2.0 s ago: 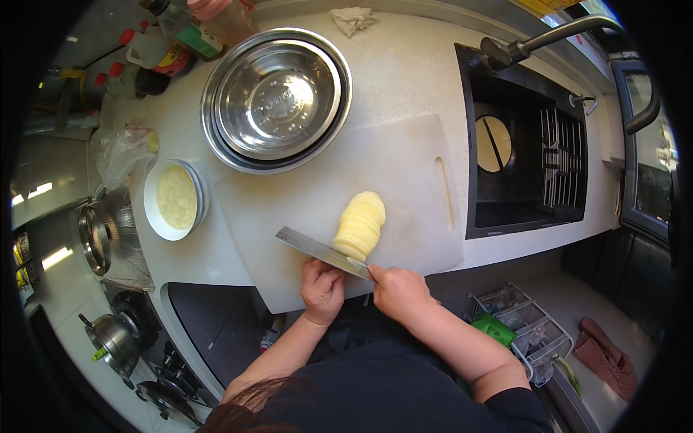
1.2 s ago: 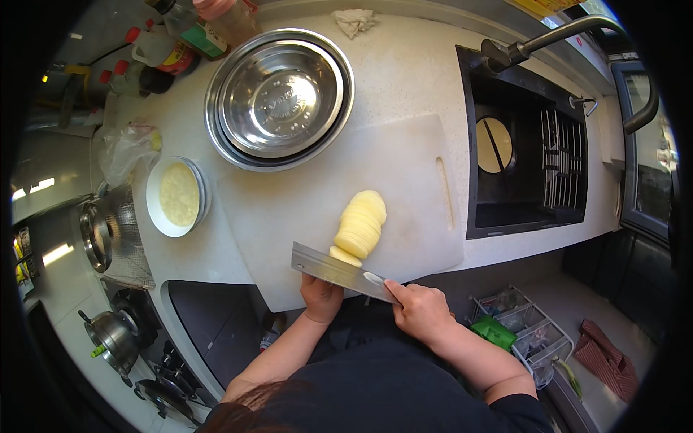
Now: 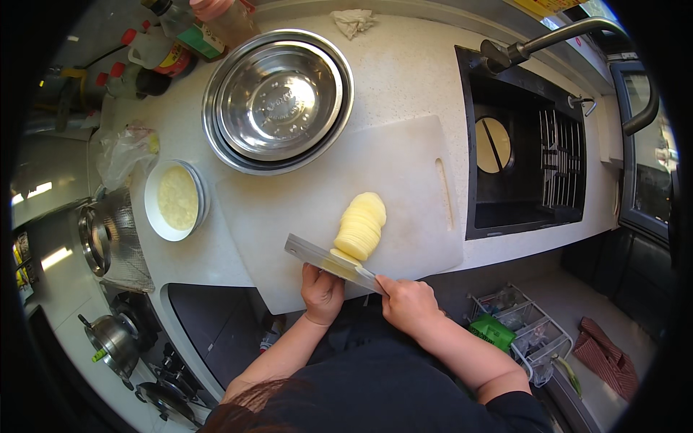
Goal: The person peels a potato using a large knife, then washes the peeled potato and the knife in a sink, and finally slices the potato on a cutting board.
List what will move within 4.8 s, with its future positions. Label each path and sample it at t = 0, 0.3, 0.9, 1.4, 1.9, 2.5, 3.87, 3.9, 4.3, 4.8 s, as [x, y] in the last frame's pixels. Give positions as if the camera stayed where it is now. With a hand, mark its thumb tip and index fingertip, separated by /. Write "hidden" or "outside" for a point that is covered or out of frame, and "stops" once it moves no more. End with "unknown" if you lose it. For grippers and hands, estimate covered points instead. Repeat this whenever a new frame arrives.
steel cleaver: [331, 263] [318, 248] [337, 272] [338, 272] [352, 279] [333, 260] [334, 276] [334, 276] [345, 278] [331, 268]
right hand: [385, 295]/[381, 283] [372, 277]/[366, 267] [391, 303]/[385, 286] [391, 300]/[386, 287] [402, 308]/[396, 291] [385, 294]/[381, 286] [389, 304]/[383, 285] [389, 304]/[383, 285] [396, 307]/[391, 290] [387, 299]/[382, 286]

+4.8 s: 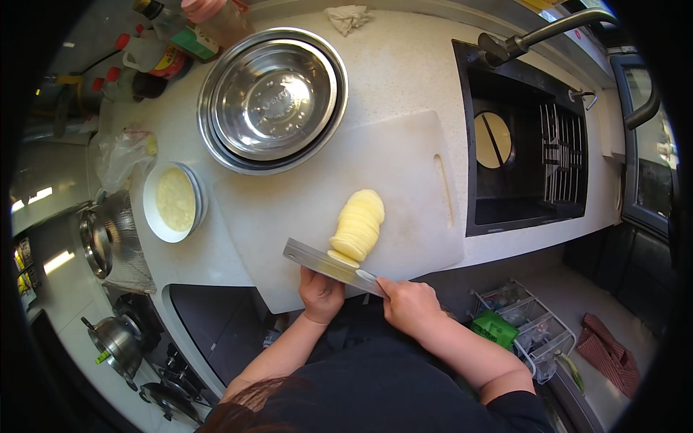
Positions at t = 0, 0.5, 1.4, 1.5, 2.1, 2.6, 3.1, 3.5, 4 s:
steel cleaver: [330, 266] [313, 249] [334, 274] [345, 277] [334, 266] [312, 249] [333, 271] stops
right hand: [387, 297]/[381, 284] [369, 279]/[366, 271] [391, 301]/[384, 286] [398, 303]/[390, 289] [387, 298]/[381, 284] [367, 281]/[362, 274] [386, 299]/[380, 284] stops

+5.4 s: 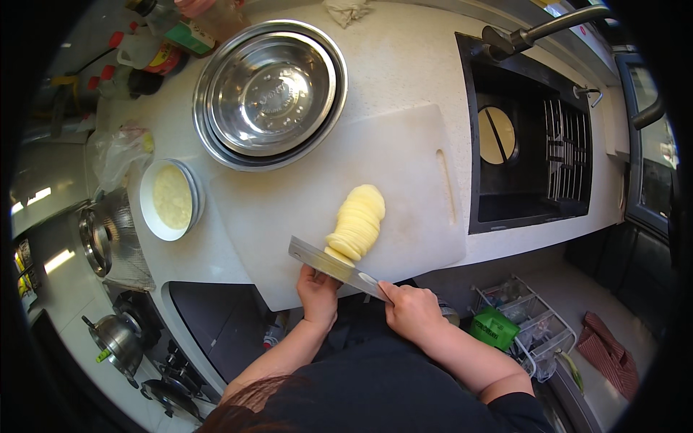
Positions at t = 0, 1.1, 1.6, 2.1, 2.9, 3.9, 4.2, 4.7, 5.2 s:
steel cleaver: [336, 267] [330, 269] [330, 269] [343, 275] [311, 246] [336, 272] [340, 272] [325, 261] [317, 252]
right hand: [387, 302]/[384, 285] [383, 301]/[378, 285] [382, 299]/[379, 285] [395, 306]/[388, 289] [365, 280]/[360, 267] [387, 302]/[382, 288] [392, 304]/[387, 288] [379, 292]/[372, 279] [372, 282]/[370, 277]

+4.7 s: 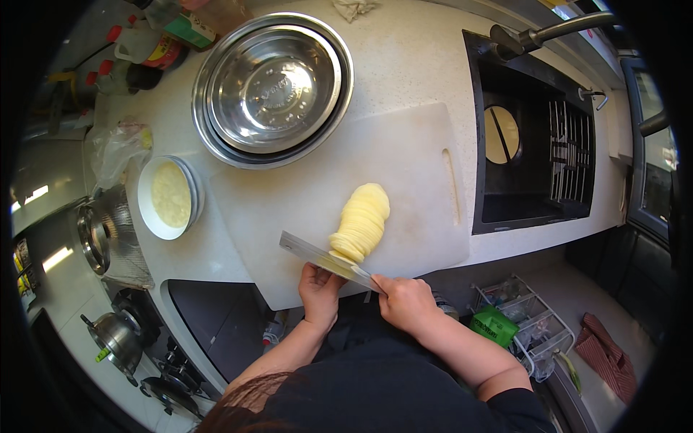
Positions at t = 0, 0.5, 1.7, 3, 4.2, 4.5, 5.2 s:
steel cleaver: [327, 261] [320, 251] [326, 273] [324, 262] [330, 272] [332, 273] [339, 271]
right hand: [382, 293]/[375, 279] [375, 283]/[373, 277] [381, 299]/[377, 283] [378, 298]/[374, 281] [382, 301]/[380, 289] [382, 300]/[380, 288] [389, 305]/[385, 289]

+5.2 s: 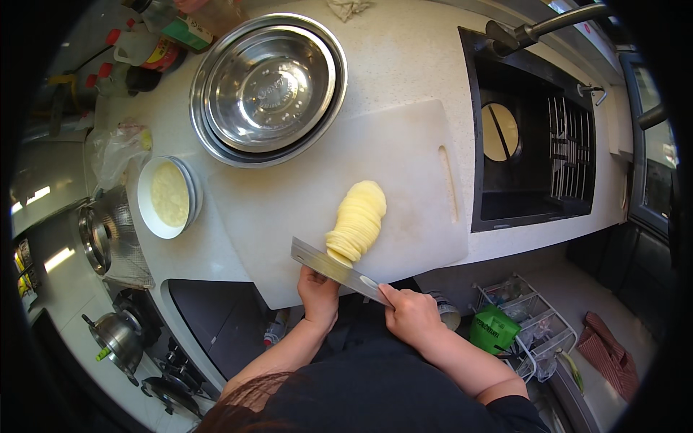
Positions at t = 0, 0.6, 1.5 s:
steel cleaver: [337, 270] [315, 252] [333, 241]
right hand: [387, 303]/[382, 287] [368, 287]/[368, 280] [384, 281]/[376, 270]

